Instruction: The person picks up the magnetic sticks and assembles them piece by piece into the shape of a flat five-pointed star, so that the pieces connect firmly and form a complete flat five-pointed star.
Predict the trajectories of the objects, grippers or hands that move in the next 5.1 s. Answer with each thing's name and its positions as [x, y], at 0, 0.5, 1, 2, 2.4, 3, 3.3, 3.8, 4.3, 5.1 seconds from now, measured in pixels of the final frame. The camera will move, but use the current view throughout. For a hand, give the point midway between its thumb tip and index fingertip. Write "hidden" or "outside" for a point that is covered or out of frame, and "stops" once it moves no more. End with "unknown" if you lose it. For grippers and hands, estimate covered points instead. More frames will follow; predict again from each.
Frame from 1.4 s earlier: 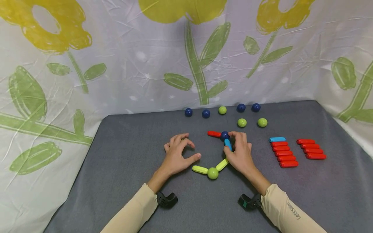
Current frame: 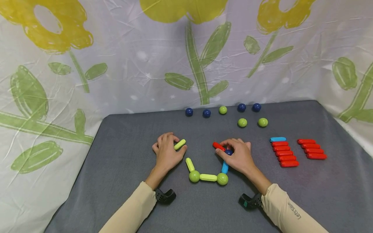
lime green magnetic stick: [180, 144] [180, 145] [167, 140] [160, 137] stops
dark blue magnetic ball: [189, 112] [189, 112] [189, 112] [189, 112] [189, 112] [190, 111] [192, 115] [198, 135] [203, 144] [205, 141]
left hand: [178, 144] [179, 145] [166, 140] [183, 115] [186, 112] [187, 111] [189, 115] [192, 135] [197, 144] [187, 151]

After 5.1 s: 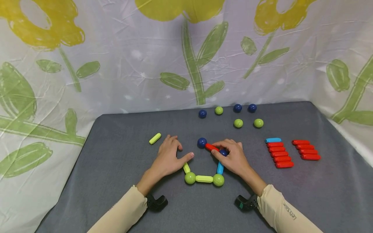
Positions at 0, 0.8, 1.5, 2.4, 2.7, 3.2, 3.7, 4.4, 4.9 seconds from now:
red magnetic stick: [212, 148] [211, 149] [212, 153] [214, 152] [213, 159] stops
dark blue magnetic ball: [202, 142] [204, 142] [207, 143] [209, 144] [209, 148] stops
green magnetic ball: [238, 124] [238, 124] [238, 124] [238, 124] [238, 124] [238, 124] [238, 124] [236, 124] [211, 134]
right hand: [207, 148] [207, 149] [208, 147] [208, 146] [207, 148] [207, 148] [215, 140] [229, 122] [205, 132]

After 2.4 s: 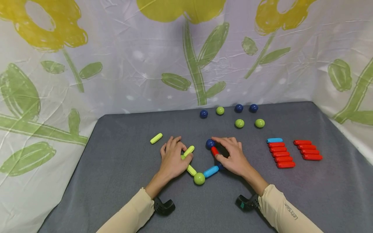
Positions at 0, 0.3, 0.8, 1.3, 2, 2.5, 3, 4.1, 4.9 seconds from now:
red magnetic stick: [215, 152] [214, 159] stops
lime green magnetic stick: [156, 138] [156, 138] [156, 138] [156, 138] [156, 138] [156, 138] [156, 138] [156, 138] [166, 139]
green magnetic ball: [239, 124] [239, 124] [239, 124] [239, 124] [237, 124] [212, 134] [198, 141] [195, 140] [195, 140]
left hand: [185, 153] [185, 152] [185, 152] [185, 152] [185, 151] [186, 150] [186, 150] [155, 136] [162, 138]
right hand: [209, 146] [208, 148] [208, 148] [217, 140] [230, 122] [207, 132] [194, 139] [200, 136] [199, 136]

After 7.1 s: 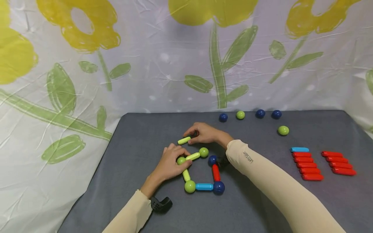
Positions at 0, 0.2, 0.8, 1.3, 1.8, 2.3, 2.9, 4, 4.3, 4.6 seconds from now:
magnetic stick and ball assembly: [200, 172] [200, 172] [201, 170] [211, 167] [211, 166] [209, 161] [209, 160] [210, 160] [215, 154] [212, 153]
red magnetic stick: [216, 173] [215, 173] [215, 173] [224, 170] [225, 170] [223, 164] [227, 160] [228, 163] [230, 161] [222, 165]
lime green magnetic stick: [184, 140] [185, 140] [212, 138] [224, 144] [223, 147] [216, 141] [215, 143] [219, 145] [225, 142] [229, 148]
dark blue magnetic ball: [213, 161] [211, 160] [212, 160] [221, 158] [221, 158] [218, 152] [225, 147] [230, 149] [235, 147] [231, 159]
green magnetic ball: [203, 152] [204, 152] [204, 149] [211, 146] [211, 145] [205, 141] [203, 142] [207, 141] [215, 137] [225, 139]
left hand: [188, 159] [187, 159] [189, 156] [197, 153] [197, 152] [192, 149] [191, 151] [191, 146] [193, 144] [194, 144]
right hand: [182, 139] [183, 140] [209, 139] [220, 146] [220, 148] [214, 151] [219, 143] [218, 147] [223, 143] [224, 144]

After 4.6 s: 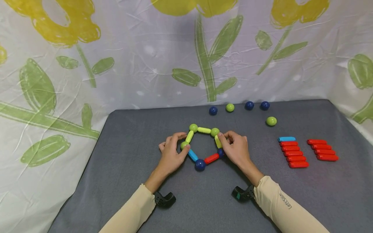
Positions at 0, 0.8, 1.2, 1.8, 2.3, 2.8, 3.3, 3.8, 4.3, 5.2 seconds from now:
magnetic stick and ball assembly: [203, 147] [206, 154] [206, 152] [206, 149] [207, 149] [207, 149] [206, 149] [206, 146] [205, 144] [203, 144]
red magnetic stick: [212, 159] [209, 170] [207, 169] [206, 166] [207, 165] [207, 166] [207, 166] [206, 164] [206, 161] [202, 159]
lime green magnetic stick: [218, 142] [220, 154] [219, 154] [220, 152] [220, 153] [219, 153] [219, 153] [218, 151] [217, 149] [215, 148]
dark blue magnetic ball: [221, 153] [222, 166] [219, 165] [219, 164] [220, 165] [220, 165] [220, 165] [219, 163] [219, 160] [215, 161]
green magnetic ball: [215, 133] [218, 143] [219, 143] [219, 141] [219, 143] [218, 143] [218, 142] [217, 140] stops
left hand: [184, 139] [190, 142] [194, 150] [191, 153] [192, 152] [191, 152] [191, 152] [192, 151] [194, 160] [192, 158]
right hand: [214, 137] [212, 152] [211, 152] [213, 151] [213, 152] [212, 152] [212, 152] [212, 151] [213, 150] [244, 138]

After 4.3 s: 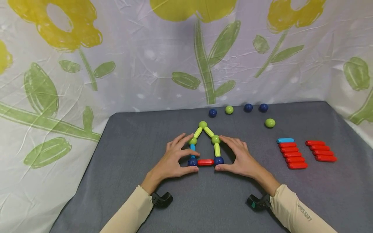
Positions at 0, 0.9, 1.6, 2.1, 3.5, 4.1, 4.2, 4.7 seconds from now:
red magnetic stick: [206, 162] [202, 161] [199, 159] [199, 158] stops
dark blue magnetic ball: [219, 161] [215, 162] [212, 162] [211, 161] [208, 161] stops
light blue magnetic stick: [286, 140] [286, 140] [285, 140] [278, 141] [223, 159] stops
right hand: [212, 151] [243, 139] [272, 140] [266, 140] [212, 161] [212, 159] [212, 158] [237, 141]

